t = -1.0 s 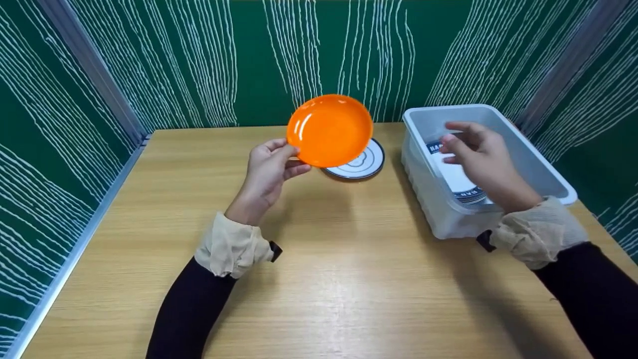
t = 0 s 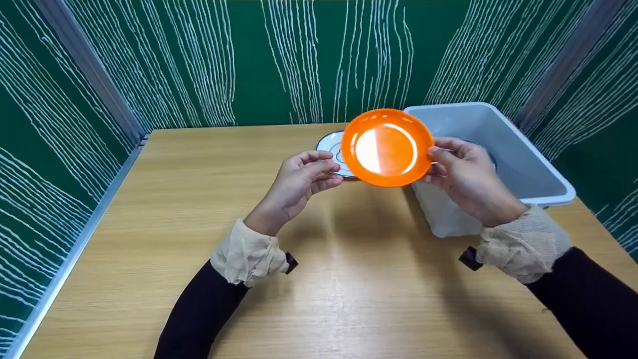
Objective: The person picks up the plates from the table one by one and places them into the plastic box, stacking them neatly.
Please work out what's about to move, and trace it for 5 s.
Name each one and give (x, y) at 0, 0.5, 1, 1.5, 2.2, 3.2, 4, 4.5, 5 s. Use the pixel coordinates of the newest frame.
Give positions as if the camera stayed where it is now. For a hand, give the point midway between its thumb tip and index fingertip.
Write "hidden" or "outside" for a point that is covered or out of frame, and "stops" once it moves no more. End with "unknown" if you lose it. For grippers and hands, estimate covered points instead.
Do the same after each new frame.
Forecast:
orange plastic plate: (388, 148) (470, 127) (491, 139) (485, 153) (481, 164) (472, 172) stops
white plate with blue rim and flower motif: (334, 150) (334, 150) (334, 150) (334, 150) (334, 150) (357, 154) (367, 143) (411, 133) (441, 136)
left hand: (347, 156) (334, 158) (333, 156) (333, 156) (329, 160) (331, 160) (332, 146) (354, 129) (389, 131)
right hand: (439, 142) (512, 123) (534, 133) (521, 146) (514, 158) (503, 145) (502, 142) (500, 128) (475, 129)

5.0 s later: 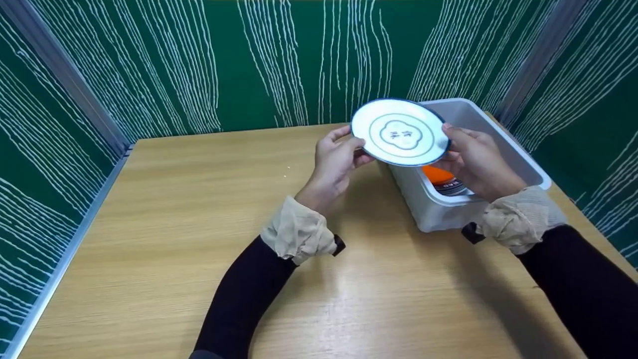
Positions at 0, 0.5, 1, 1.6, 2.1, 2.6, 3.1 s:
white plate with blue rim and flower motif: (401, 133) (419, 129) (444, 125) (459, 129) (453, 147) (448, 155) (443, 159)
left hand: (370, 130) (390, 130) (401, 150) (421, 154) (427, 155) stops
right hand: (452, 125) (469, 128) (491, 125) (506, 124) (491, 139) (486, 152) (481, 145)

